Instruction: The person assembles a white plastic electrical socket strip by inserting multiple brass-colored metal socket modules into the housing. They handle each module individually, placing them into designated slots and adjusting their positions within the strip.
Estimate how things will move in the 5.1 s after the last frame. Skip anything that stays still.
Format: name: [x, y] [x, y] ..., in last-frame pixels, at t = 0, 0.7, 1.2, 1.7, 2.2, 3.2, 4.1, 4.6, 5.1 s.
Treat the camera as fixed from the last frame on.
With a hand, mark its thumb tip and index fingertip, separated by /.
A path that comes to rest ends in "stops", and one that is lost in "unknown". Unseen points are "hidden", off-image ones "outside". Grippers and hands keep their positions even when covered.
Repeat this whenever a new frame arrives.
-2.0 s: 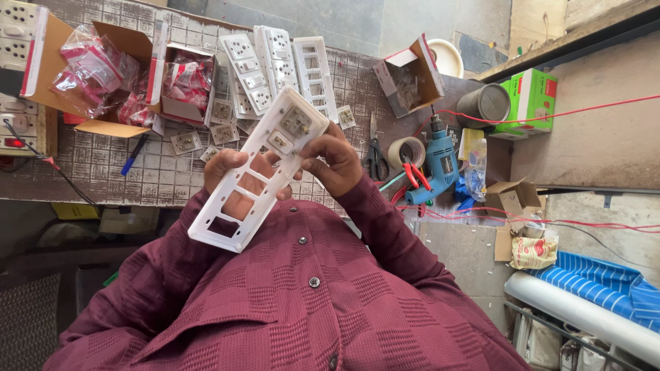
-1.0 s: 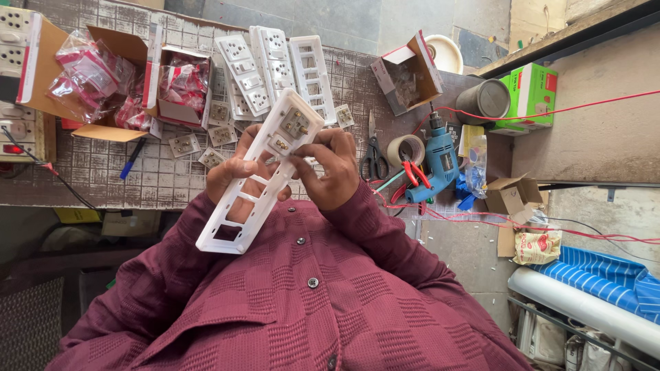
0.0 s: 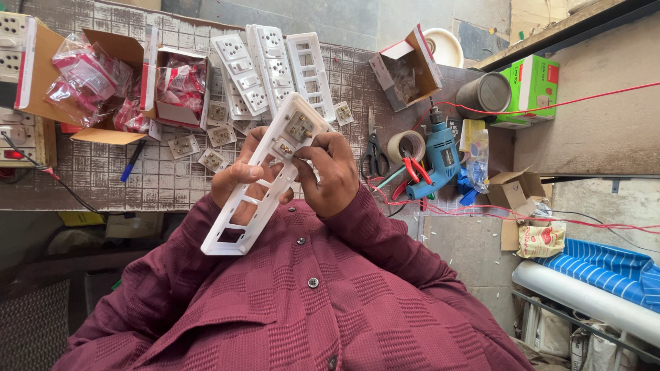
white plastic socket strip housing: [266, 174] [267, 175] [264, 172] [263, 171] [266, 171] [261, 169] [225, 156] [191, 174] [179, 181]
left hand: [256, 174]/[273, 132] [259, 177]/[274, 134] [256, 173]/[272, 130] [255, 170]/[272, 132] [259, 171]/[273, 130] [252, 158]/[272, 129] [196, 145]/[254, 125] [159, 166]/[207, 139] [154, 174]/[191, 134]
right hand: [297, 163]/[301, 152] [297, 164]/[304, 151] [298, 162]/[299, 153] [298, 159]/[298, 149] [296, 159]/[300, 152] [300, 158]/[292, 143] [344, 147]/[335, 141] [348, 138]/[361, 130] [346, 125]/[353, 123]

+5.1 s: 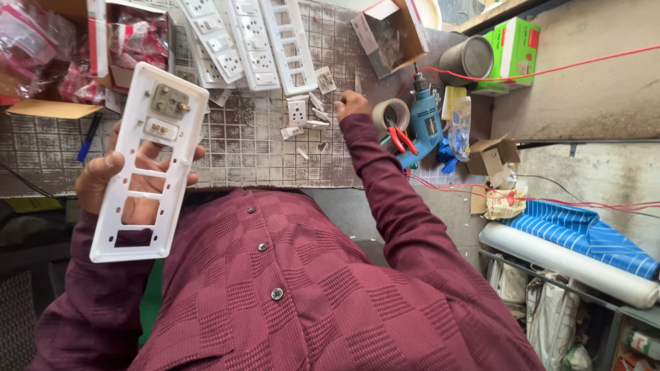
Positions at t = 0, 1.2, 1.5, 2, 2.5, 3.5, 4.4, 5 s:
white plastic socket strip housing: [150, 163] [210, 171] [214, 169] [225, 151] [218, 147] [221, 137] [245, 139] [248, 141]
left hand: [119, 156]/[157, 108] [248, 194]/[229, 126] [254, 192]/[239, 116] [249, 177]/[233, 98] [233, 161]/[213, 105] [188, 125]/[234, 91] [227, 131]/[251, 95] [220, 130]/[257, 90]
right hand: [327, 94]/[334, 91] [248, 138]/[242, 129] [249, 132]/[247, 129] [281, 89]/[284, 73] [294, 115]/[297, 112] [267, 119]/[272, 117] [290, 116]/[284, 111] [295, 134]/[296, 119]

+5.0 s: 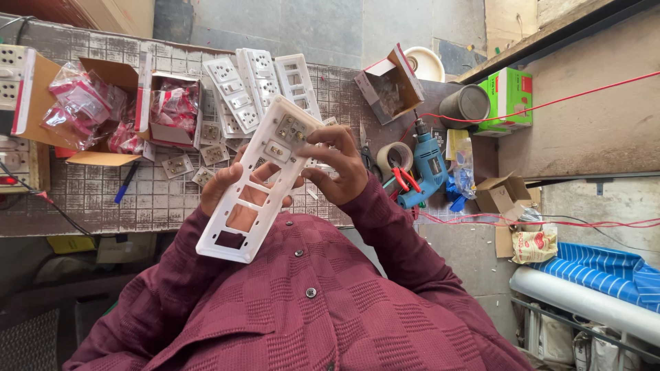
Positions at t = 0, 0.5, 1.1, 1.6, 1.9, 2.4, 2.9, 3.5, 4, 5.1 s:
white plastic socket strip housing: [260, 179] [259, 180] [257, 180] [213, 163] [186, 166] [182, 189] [197, 202] [252, 198] [268, 199] [264, 191]
left hand: [236, 169]/[270, 136] [235, 169]/[269, 135] [233, 169]/[268, 135] [178, 166]/[234, 133] [135, 171]/[188, 138] [139, 183]/[208, 171] [166, 190]/[207, 163] [253, 175]/[266, 163] [272, 178]/[280, 164] [259, 174]/[264, 148]
right hand: [302, 173]/[303, 159] [303, 167]/[301, 165] [303, 168]/[300, 160] [381, 295]/[372, 304] outside [239, 163]/[239, 158] [217, 172]/[215, 157] [282, 160]/[283, 151] [299, 159]/[293, 156] [345, 132]/[326, 134]

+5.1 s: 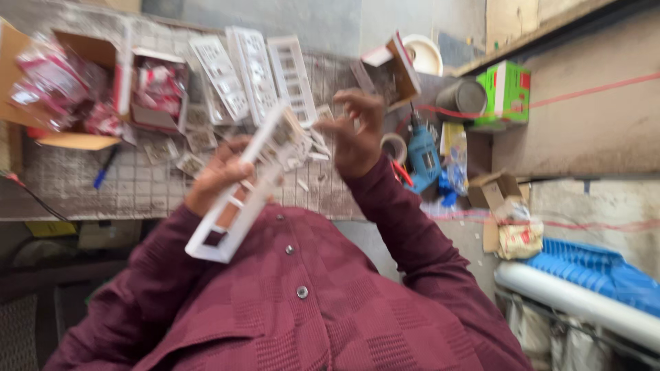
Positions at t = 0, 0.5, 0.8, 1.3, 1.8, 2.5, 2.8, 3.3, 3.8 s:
white plastic socket strip housing: [251, 181] [239, 204] [236, 170] [263, 179] [257, 176] [219, 171] [200, 180] [212, 183] [242, 178]
white five-pin socket module: hidden [300, 146] [310, 143] [277, 168] [269, 168] [218, 165] [202, 173] [217, 178] [252, 169]
left hand: [246, 164]/[252, 136] [235, 210]/[229, 151] [231, 175]/[231, 125] [259, 152]/[271, 139] [257, 170]/[257, 135] [204, 169]/[209, 154] [185, 176]/[189, 158] [199, 180]/[203, 164] [231, 170]/[234, 155]
right hand: [337, 123]/[317, 124] [291, 150]/[307, 130] [304, 136]/[311, 129] [286, 167]/[281, 148] [277, 172]/[301, 140] [298, 134]/[309, 105] [260, 139]/[256, 131] [262, 140]/[263, 135] [254, 141]/[253, 137]

